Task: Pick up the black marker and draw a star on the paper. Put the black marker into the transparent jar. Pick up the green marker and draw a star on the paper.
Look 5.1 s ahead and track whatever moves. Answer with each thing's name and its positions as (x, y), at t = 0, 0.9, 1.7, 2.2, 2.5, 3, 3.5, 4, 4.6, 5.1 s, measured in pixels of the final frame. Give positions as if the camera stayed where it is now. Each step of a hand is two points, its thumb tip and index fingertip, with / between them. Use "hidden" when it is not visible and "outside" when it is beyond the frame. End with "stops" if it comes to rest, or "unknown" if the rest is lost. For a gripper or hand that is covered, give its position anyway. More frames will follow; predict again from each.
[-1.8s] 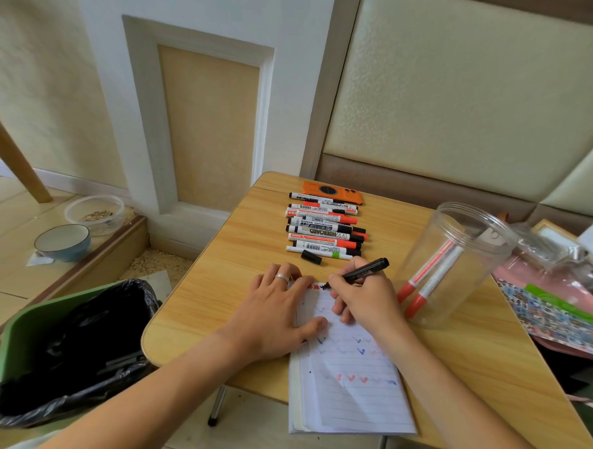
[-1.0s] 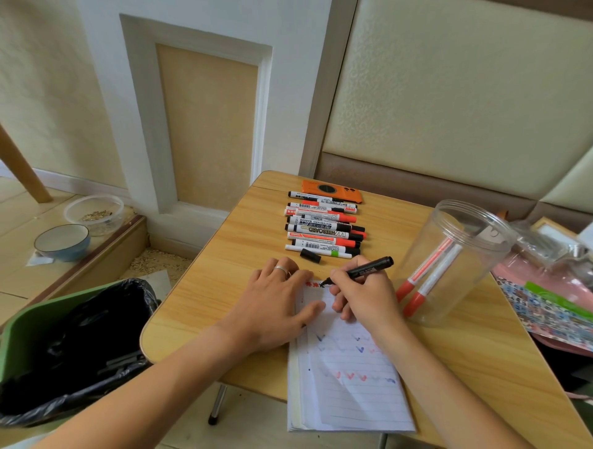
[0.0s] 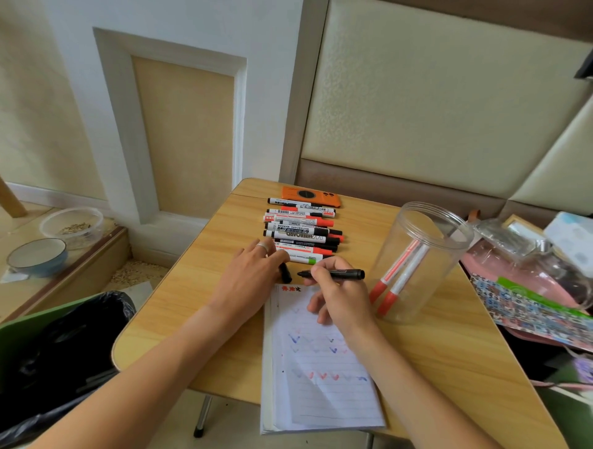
all-black marker: (334, 274) (317, 272) (298, 276) (295, 277) (301, 274) (458, 161) (404, 280) (394, 275) stops
black marker cap: (284, 273) (277, 272) (269, 280) (266, 280) (273, 281) (400, 178) (383, 303) hidden hidden hidden
slim white and green marker: (297, 259) (297, 259) (297, 259) (297, 259) (297, 259) (297, 259) (297, 259) (297, 259) (293, 260) (318, 247)
small white marker cap: (322, 261) (322, 261) (322, 261) (322, 261) (322, 261) (322, 261) (322, 261) (322, 261) (314, 272) (307, 283)
left hand: (281, 272)/(288, 258) (280, 276)/(284, 269) (296, 284)/(296, 271) (291, 281)/(290, 276) (298, 284)/(296, 271) (288, 301)/(285, 285) (289, 303)/(286, 287) (286, 299)/(286, 285) (288, 299)/(288, 282) (293, 295)/(290, 291)
right hand: (315, 265)/(312, 274) (314, 256)/(310, 264) (309, 266)/(313, 274) (311, 264)/(312, 279) (315, 259)/(316, 268) (474, 138)/(482, 136) (412, 207)/(413, 240) (372, 205)/(367, 206) (315, 261)/(311, 259) (310, 269)/(308, 265)

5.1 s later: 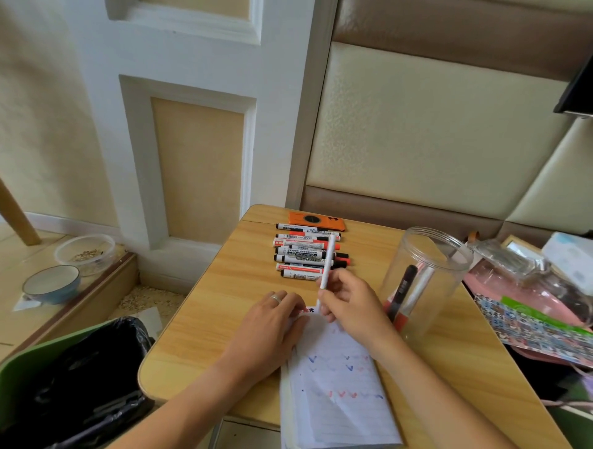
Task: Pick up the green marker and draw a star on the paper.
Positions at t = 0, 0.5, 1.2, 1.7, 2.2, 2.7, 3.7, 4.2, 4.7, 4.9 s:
slim white and green marker: (326, 270) (342, 311) (327, 319) (316, 317) (324, 319) (327, 308) (345, 294) stops
small white marker cap: (318, 305) (303, 313) hidden hidden (289, 296) stops
left hand: (307, 316)/(303, 313) (301, 311)/(300, 315) (306, 310)/(305, 314) (294, 309)/(294, 315) (290, 294)/(288, 293) (312, 314)/(293, 292) (309, 335)/(308, 304) stops
right hand: (321, 292)/(320, 288) (321, 307)/(316, 310) (313, 318)/(312, 316) (306, 314)/(304, 313) (311, 317)/(317, 321) (327, 300)/(328, 304) (326, 299)/(326, 307) stops

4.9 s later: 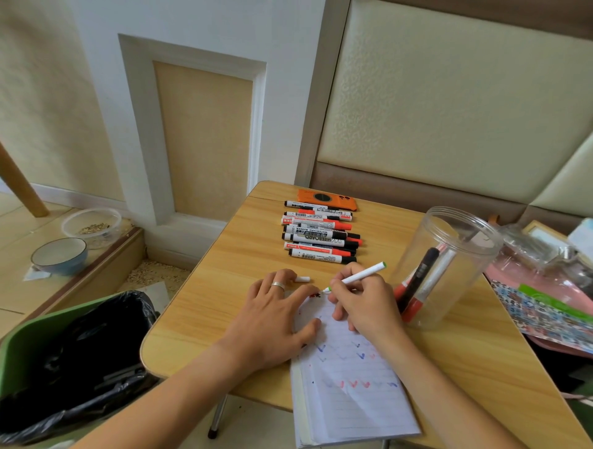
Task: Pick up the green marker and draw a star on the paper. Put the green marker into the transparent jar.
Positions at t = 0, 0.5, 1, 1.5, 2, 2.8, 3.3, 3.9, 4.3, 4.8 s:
slim white and green marker: (356, 277) (358, 276) (355, 280) (350, 277) (350, 279) (318, 285) (310, 288) (314, 288) (411, 223) (443, 263)
small white marker cap: (303, 279) (303, 279) (306, 282) (296, 282) (303, 284) hidden hidden hidden (363, 236) hidden
left hand: (319, 317)/(318, 285) (319, 318)/(318, 286) (320, 314)/(317, 284) (295, 285)/(297, 277) (295, 283)/(299, 281) (303, 285)/(306, 284) (302, 291)/(305, 289) (310, 292)/(310, 286) (317, 316)/(313, 288) (316, 317)/(313, 296)
right hand: (335, 281)/(334, 289) (338, 278)/(337, 287) (334, 284)/(334, 292) (325, 275)/(323, 280) (326, 276)/(323, 280) (333, 275)/(331, 278) (317, 284)/(315, 291) (322, 282)/(322, 288) (418, 208)/(417, 207) (434, 221)/(438, 232)

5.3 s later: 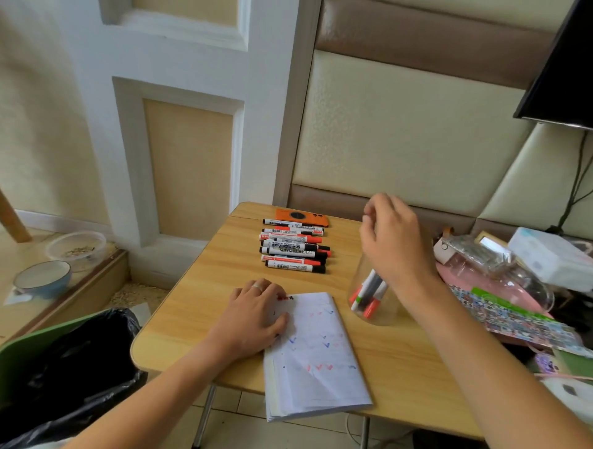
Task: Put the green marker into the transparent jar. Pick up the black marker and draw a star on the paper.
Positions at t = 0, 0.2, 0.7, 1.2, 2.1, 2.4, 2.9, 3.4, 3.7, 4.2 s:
white marker with black ends: (295, 267) (295, 267) (292, 269) (304, 265) (293, 300) (289, 298) (291, 300) (293, 300) stops
black marker cap: (319, 269) (319, 269) (310, 282) (298, 298) (282, 295) hidden hidden hidden hidden (280, 294)
left hand: (286, 314)/(286, 298) (284, 312)/(284, 294) (282, 308)/(282, 288) (290, 302)/(287, 295) (282, 290)/(275, 303) (278, 285)/(269, 302) (278, 288)/(270, 305) (282, 290)/(273, 309) (280, 291)/(273, 306) (280, 288)/(277, 298)
right hand: (370, 214)/(370, 215) (321, 240)/(316, 241) (306, 268)/(304, 262) (296, 279)/(305, 270) (284, 302)/(290, 302) (277, 300)/(286, 300) (274, 303)/(284, 298) (276, 309)/(286, 302) (276, 305)/(285, 299) (276, 301)/(297, 298)

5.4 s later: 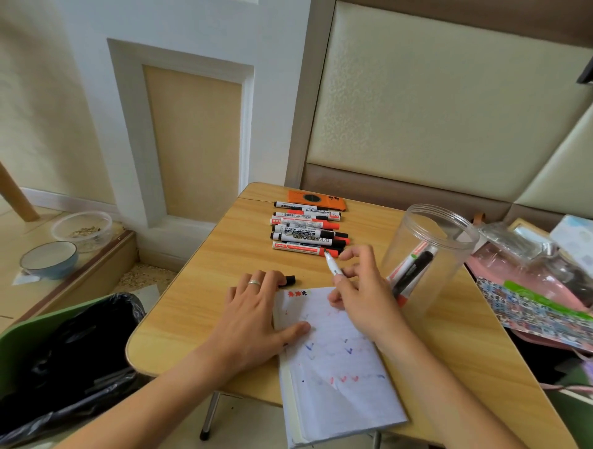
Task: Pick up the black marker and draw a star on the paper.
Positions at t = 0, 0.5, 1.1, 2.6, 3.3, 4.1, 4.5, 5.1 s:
white marker with black ends: (340, 275) (354, 267) (354, 284) (344, 280) (345, 279) (343, 280) (347, 280) (351, 275)
lined paper notebook: (335, 363) (334, 362) (324, 363) (315, 366) stops
left hand: (312, 323)/(290, 283) (305, 320)/(305, 296) (310, 339)/(320, 306) (307, 349)/(313, 299) stops
right hand: (339, 273)/(338, 259) (330, 262)/(330, 267) (327, 278)/(328, 283) (317, 282)/(330, 287) (319, 282)/(330, 287) (315, 279)/(328, 286) (320, 280)/(331, 285) (321, 272)/(330, 279)

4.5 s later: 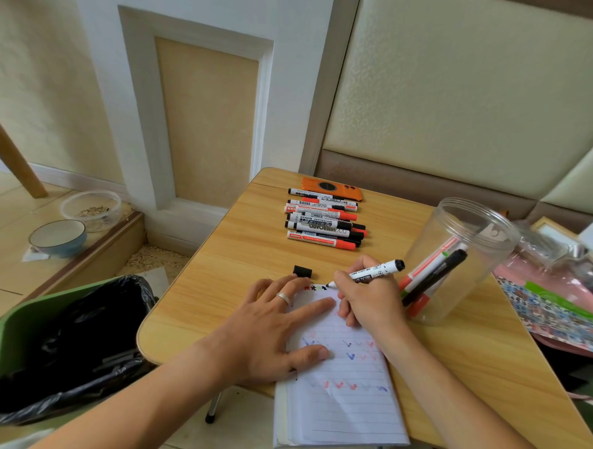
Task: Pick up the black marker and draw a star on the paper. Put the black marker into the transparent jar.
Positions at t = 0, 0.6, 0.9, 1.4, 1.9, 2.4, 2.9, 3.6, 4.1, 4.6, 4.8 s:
white marker with black ends: (367, 275) (372, 270) (370, 275) (360, 277) (353, 274) (325, 273) (323, 280) (325, 279) (419, 204) (474, 213) (439, 247)
black marker cap: (302, 271) (302, 271) (302, 272) (298, 268) (305, 271) (287, 267) (288, 280) (291, 277) (369, 228) (433, 239) (412, 275)
left hand: (326, 347)/(332, 293) (328, 346)/(333, 295) (307, 279)/(308, 268) (299, 270)/(304, 262) (306, 276)/(312, 268) (303, 269)/(303, 264) (323, 285)/(323, 278) (326, 290)/(321, 270) (309, 302)/(303, 262) (310, 304)/(302, 268) (310, 305)/(302, 270)
right hand: (338, 274)/(349, 279) (340, 265)/(349, 273) (339, 269)/(347, 276) (328, 266)/(338, 274) (321, 267)/(326, 271) (343, 257)/(337, 269) (329, 264)/(329, 283) (342, 262)/(339, 285) (443, 186)/(461, 169) (497, 194)/(496, 177) (463, 208)/(447, 222)

